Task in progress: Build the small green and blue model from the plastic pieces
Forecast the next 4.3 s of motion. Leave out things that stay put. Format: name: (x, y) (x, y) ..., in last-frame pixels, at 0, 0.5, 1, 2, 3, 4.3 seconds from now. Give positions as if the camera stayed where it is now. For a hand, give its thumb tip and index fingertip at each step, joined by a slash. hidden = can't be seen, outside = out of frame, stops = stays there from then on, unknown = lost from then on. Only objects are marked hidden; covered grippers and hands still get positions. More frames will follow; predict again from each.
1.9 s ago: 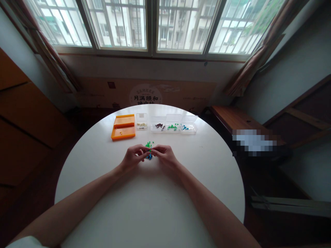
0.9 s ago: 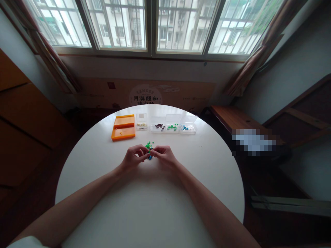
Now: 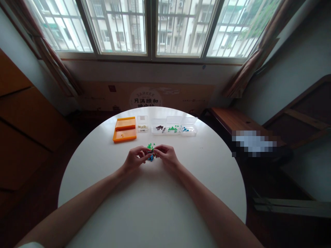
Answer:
right hand: (154, 151)/(154, 150) (176, 135)/(178, 135) (178, 126)/(181, 126) (160, 152)/(155, 150) (156, 152)/(153, 152) (154, 155)/(152, 155)

